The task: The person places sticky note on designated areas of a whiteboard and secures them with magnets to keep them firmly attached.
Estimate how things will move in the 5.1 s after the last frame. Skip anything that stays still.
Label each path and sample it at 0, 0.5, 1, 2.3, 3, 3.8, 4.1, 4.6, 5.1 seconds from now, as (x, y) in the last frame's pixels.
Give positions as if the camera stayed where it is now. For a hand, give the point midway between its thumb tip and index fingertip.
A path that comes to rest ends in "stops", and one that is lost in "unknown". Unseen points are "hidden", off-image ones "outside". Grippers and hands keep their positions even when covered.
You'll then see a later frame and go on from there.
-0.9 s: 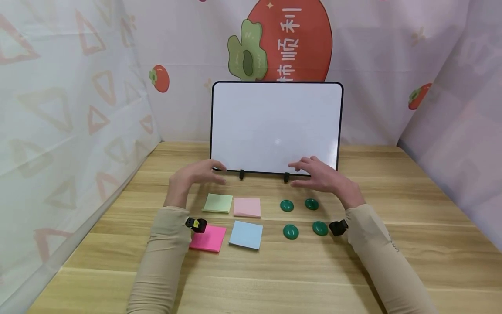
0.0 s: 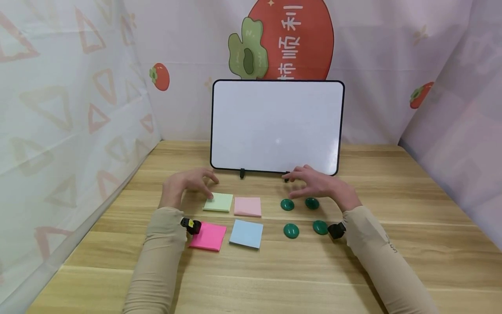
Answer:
light green sticky note pad: (218, 202) (218, 199) (218, 198) (217, 199) (217, 195) (216, 188) (217, 186) (222, 173) (226, 166)
left hand: (215, 191) (212, 192) (210, 194) (211, 194) (212, 186) (207, 189) (209, 186) (213, 173) (216, 164)
right hand: (287, 189) (286, 193) (287, 198) (288, 207) stops

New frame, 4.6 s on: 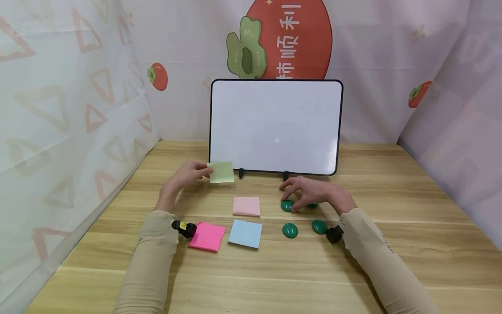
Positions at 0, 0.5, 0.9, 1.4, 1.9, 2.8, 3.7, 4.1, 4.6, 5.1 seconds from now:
light green sticky note pad: (221, 173) (224, 166) (229, 159) (231, 142) (235, 134) (234, 137) stops
round green magnet: (287, 205) (287, 205) (287, 205) (287, 205) (287, 204) (285, 201) (266, 167) (253, 150) (243, 138) (239, 134)
left hand: (211, 173) (215, 164) (220, 157) (220, 141) (225, 132) stops

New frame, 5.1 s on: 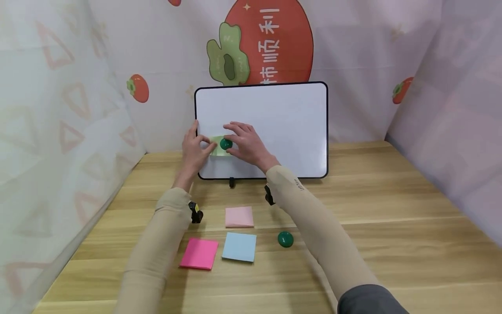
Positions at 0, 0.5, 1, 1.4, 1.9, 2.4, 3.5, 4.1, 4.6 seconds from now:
left hand: (212, 143) (211, 144) (211, 143) (212, 143) (211, 143) (211, 143) (205, 146) (200, 151) (202, 161)
right hand: (225, 145) (221, 139) (220, 138) (218, 138) (219, 137) (219, 137) (232, 143) (242, 156) (255, 168)

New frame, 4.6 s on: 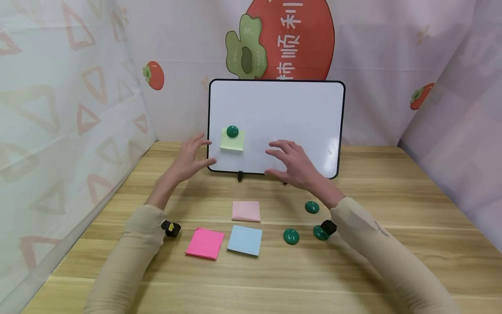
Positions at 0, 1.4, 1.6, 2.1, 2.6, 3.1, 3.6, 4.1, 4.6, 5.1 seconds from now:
hot pink sticky note pad: (205, 243) (205, 243) (205, 243) (210, 230) (211, 221) (210, 220) (209, 214) (215, 211) (215, 203) (214, 202)
left hand: (212, 152) (219, 208) (219, 217) (214, 217) (207, 219) (205, 219) (204, 215) (206, 215) (208, 204) (210, 200)
right hand: (266, 163) (282, 202) (283, 207) (285, 223) (288, 234) (288, 235) (288, 235) (289, 238) (291, 240) (293, 241)

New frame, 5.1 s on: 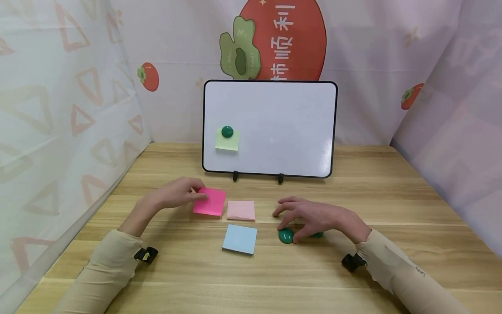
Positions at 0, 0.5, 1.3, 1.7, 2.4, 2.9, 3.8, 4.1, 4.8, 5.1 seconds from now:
hot pink sticky note pad: (209, 201) (210, 201) (212, 196) (220, 187) (240, 164) (248, 149) (254, 144) stops
round green magnet: (286, 235) (286, 235) (286, 235) (286, 236) (284, 233) (284, 233) (284, 232) (285, 225) (272, 193) (264, 176)
left hand: (205, 199) (207, 199) (209, 192) (217, 183) (238, 160) (244, 145) (249, 140) stops
right hand: (287, 239) (286, 239) (286, 239) (286, 239) (285, 236) (285, 236) (285, 235) (285, 227) (272, 196) (265, 180)

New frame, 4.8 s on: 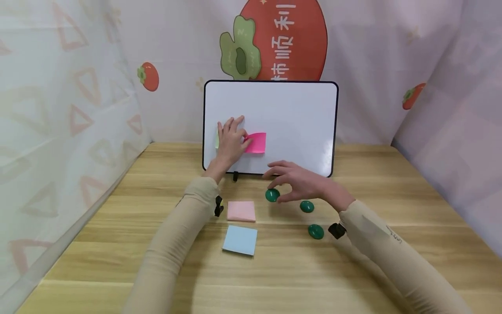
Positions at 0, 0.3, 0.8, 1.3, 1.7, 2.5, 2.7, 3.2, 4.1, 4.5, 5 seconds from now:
round green magnet: (272, 194) (264, 177) (258, 160) (260, 142) (259, 133) stops
left hand: (248, 139) (249, 140) (249, 139) (250, 138) (249, 137) (251, 134) (250, 134) (249, 136) (246, 144) (242, 150) (240, 163)
right hand: (273, 197) (266, 181) (259, 162) (260, 143) (259, 134) (258, 134) (257, 135) (258, 135) (260, 143) (264, 149) (269, 158)

